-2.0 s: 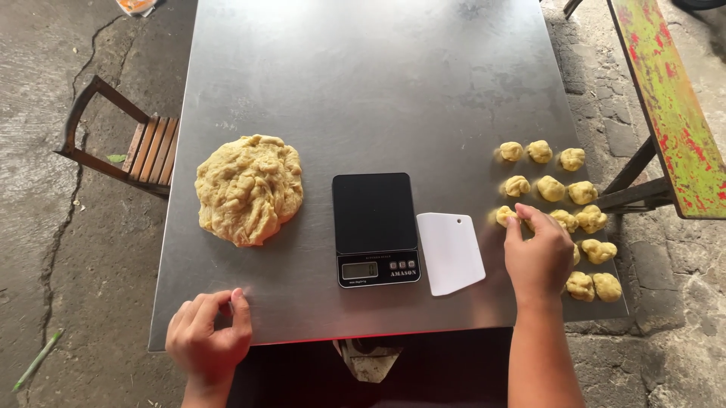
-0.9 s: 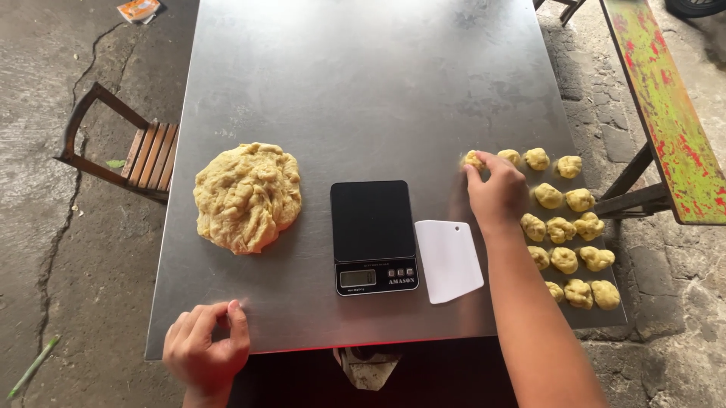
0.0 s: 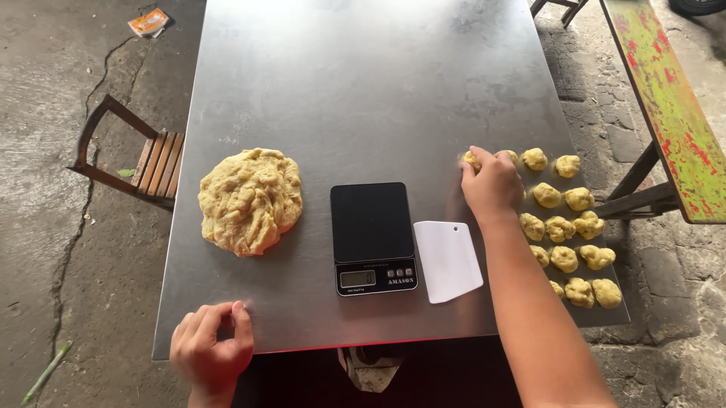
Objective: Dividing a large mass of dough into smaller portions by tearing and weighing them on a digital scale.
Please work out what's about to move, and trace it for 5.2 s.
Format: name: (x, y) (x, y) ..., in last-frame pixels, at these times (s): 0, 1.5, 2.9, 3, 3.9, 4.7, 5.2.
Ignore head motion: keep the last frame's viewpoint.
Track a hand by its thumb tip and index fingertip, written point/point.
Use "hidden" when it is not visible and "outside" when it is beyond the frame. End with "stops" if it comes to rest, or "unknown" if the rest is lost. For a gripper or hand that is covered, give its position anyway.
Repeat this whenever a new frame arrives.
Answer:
white plastic dough scraper: (448, 261) (448, 261) (449, 259) (449, 260) (452, 259) (455, 258) (443, 224)
left hand: (231, 303)/(237, 316) (301, 245)/(194, 214) (235, 271)/(231, 262) (231, 278)/(229, 270) (234, 280)/(236, 267) (228, 301)/(221, 295) (232, 305)/(226, 295)
right hand: (468, 166)/(472, 150) (455, 291)/(501, 262) (442, 285)/(485, 254) (443, 285)/(486, 254) (444, 285)/(489, 252) (445, 286)/(484, 258) (458, 250)/(470, 222)

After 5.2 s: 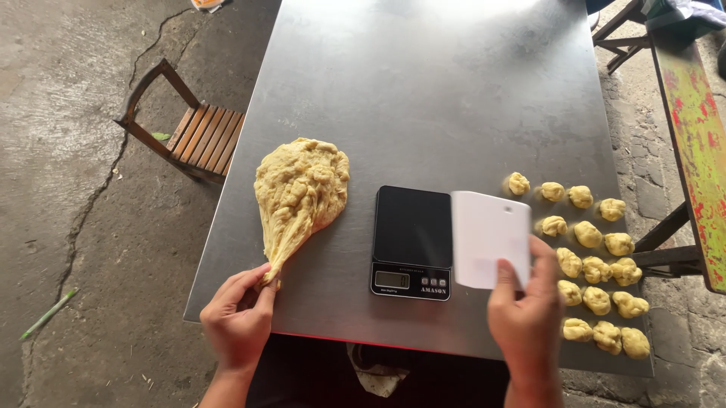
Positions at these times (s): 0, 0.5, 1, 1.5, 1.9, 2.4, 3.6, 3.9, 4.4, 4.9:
white plastic dough scraper: (491, 239) (286, 246) (275, 248) (266, 247) (280, 247) (335, 299) (520, 283) (517, 282) stops
small yellow dough ball: hidden hidden hidden hidden hidden (274, 274) (328, 296) (334, 284) (332, 294) (342, 290)
left hand: (270, 279)/(267, 267) (270, 280)/(269, 270) (272, 276)/(268, 269) (272, 275)/(269, 268) (275, 279)/(270, 271) (281, 293)/(277, 287) (327, 305)/(326, 290) (340, 301)/(327, 268) (342, 309)/(310, 261) (340, 299)/(343, 291)
right hand: (505, 266)/(522, 241) (338, 274)/(289, 229) (313, 270)/(261, 238) (295, 268)/(244, 236) (316, 276)/(263, 234) (381, 321)/(338, 279) (526, 305)/(567, 291) (522, 305)/(564, 292) stops

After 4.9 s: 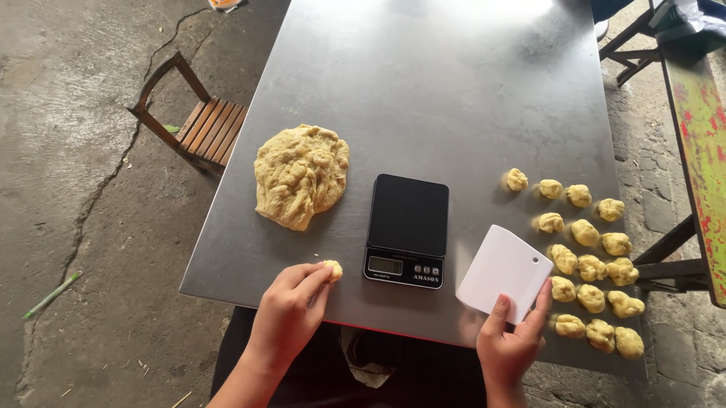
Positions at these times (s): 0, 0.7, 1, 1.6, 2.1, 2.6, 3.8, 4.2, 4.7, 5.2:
white plastic dough scraper: (504, 274) (505, 276) (505, 279) (485, 287) (320, 271) (306, 258) (498, 279) stops
small yellow dough ball: (331, 271) (320, 260) (335, 260) (324, 258) (308, 268) (316, 262) (322, 258) (327, 260) (314, 266) (312, 276)
left hand: (329, 280)/(332, 271) (316, 281)/(322, 243) (349, 291)/(337, 252) (314, 275)/(309, 259) (306, 280)/(303, 267) (306, 279)/(303, 268) (262, 250)/(263, 228) (333, 272)/(327, 243) (315, 267)/(318, 255) (320, 292)/(312, 252)
right hand: (506, 297)/(550, 284) (504, 300)/(550, 287) (502, 301)/(550, 290) (490, 316)/(527, 295) (340, 291)/(337, 253) (339, 287)/(315, 249) (509, 298)/(544, 278) (505, 296)/(543, 278) stops

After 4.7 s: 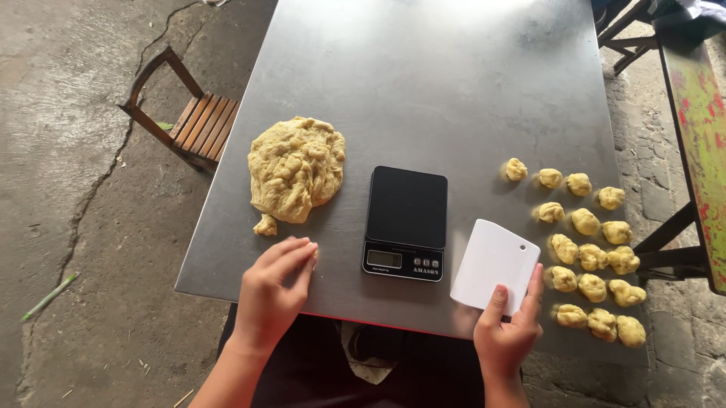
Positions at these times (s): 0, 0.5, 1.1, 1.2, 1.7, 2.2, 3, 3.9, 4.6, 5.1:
white plastic dough scraper: (495, 267) (493, 267) (491, 264) (491, 266) (490, 267) (487, 268) (489, 270) (490, 272) (497, 270) (385, 286)
small yellow dough ball: (311, 260) (309, 270) (368, 219) (404, 204) (416, 205) (416, 205) (416, 205) (311, 267) (319, 263) (317, 265)
left hand: (312, 260)/(314, 248) (317, 286)/(308, 245) (371, 230)/(370, 217) (408, 213)/(407, 197) (346, 249)/(344, 237) (268, 246)/(238, 221) (407, 220)/(396, 189) (328, 282)/(315, 248) (338, 287)/(331, 266) (316, 279)/(311, 249)
right hand: (503, 286)/(543, 269) (501, 288)/(540, 271) (498, 288)/(537, 269) (496, 287)/(536, 270) (495, 289)/(535, 273) (496, 282)/(528, 261) (498, 283)/(530, 262) (500, 287)/(532, 266) (510, 285)/(535, 266) (401, 299)/(423, 262)

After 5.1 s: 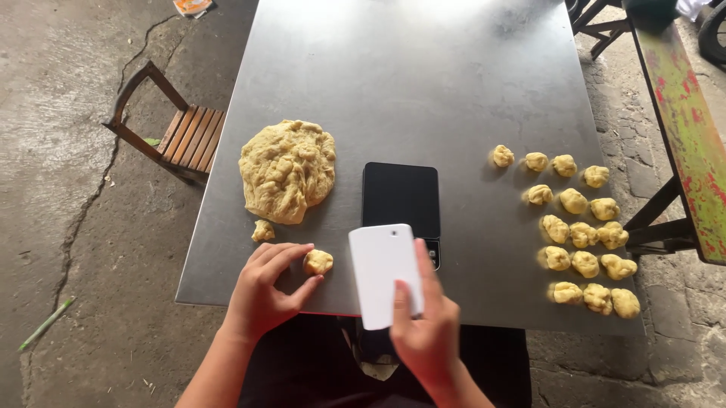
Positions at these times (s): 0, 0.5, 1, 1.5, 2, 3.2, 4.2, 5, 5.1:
white plastic dough scraper: (386, 275) (334, 255) (334, 255) (340, 262) (320, 249) (522, 251) (500, 245) stops
small yellow dough ball: (318, 262) (315, 263) (317, 263) (315, 264) (312, 265) (337, 213) (403, 199) stops
left hand: (318, 276)/(311, 247) (315, 276)/(311, 256) (322, 275)/(316, 256) (318, 273)/(312, 259) (314, 273)/(310, 262) (342, 219)/(329, 205) (330, 257)/(323, 249) (256, 232)/(255, 223) (257, 237)/(256, 224)
right hand: (402, 287)/(421, 249) (342, 275)/(352, 239) (346, 272)/(353, 238) (353, 277)/(364, 245) (329, 276)/(333, 243) (539, 269)/(567, 254) (507, 254)/(531, 235) (505, 248)/(529, 229) (507, 248)/(531, 230)

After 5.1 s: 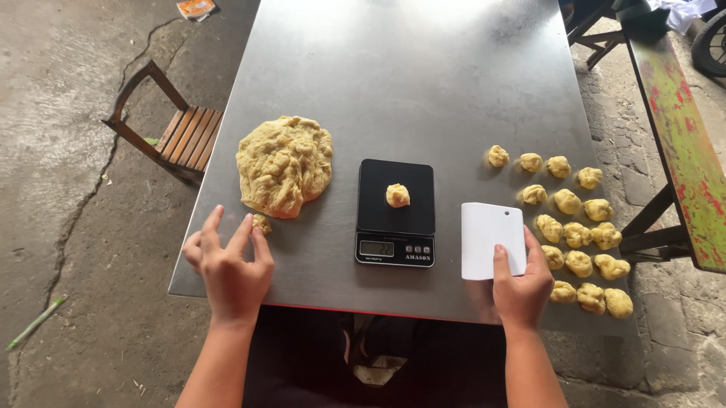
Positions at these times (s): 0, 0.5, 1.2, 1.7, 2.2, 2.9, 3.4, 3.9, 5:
white plastic dough scraper: (493, 241) (495, 242) (495, 244) (497, 244) (494, 247) (463, 242) (449, 239) stops
small yellow dough ball: (397, 196) (397, 196) (397, 196) (397, 196) (397, 196) (397, 196) (397, 196) (397, 196) (439, 182)
small yellow dough scrap: (261, 224) (261, 222) (262, 232) (261, 236) (258, 237) (257, 242) stops
left hand: (252, 231)/(251, 217) (266, 235)/(253, 221) (268, 238)/(257, 231) (271, 240)/(259, 221) (269, 235)/(260, 224) (269, 236)/(263, 230) (269, 236)/(263, 233) (266, 235)/(262, 236) (267, 235)/(263, 240)
right hand: (500, 247)/(524, 229) (502, 247)/(526, 229) (503, 247)/(527, 230) (503, 247)/(527, 230) (498, 249)/(523, 233) (467, 247)/(492, 238) (448, 245)/(475, 239) (448, 244)/(474, 238) (439, 183)/(443, 180)

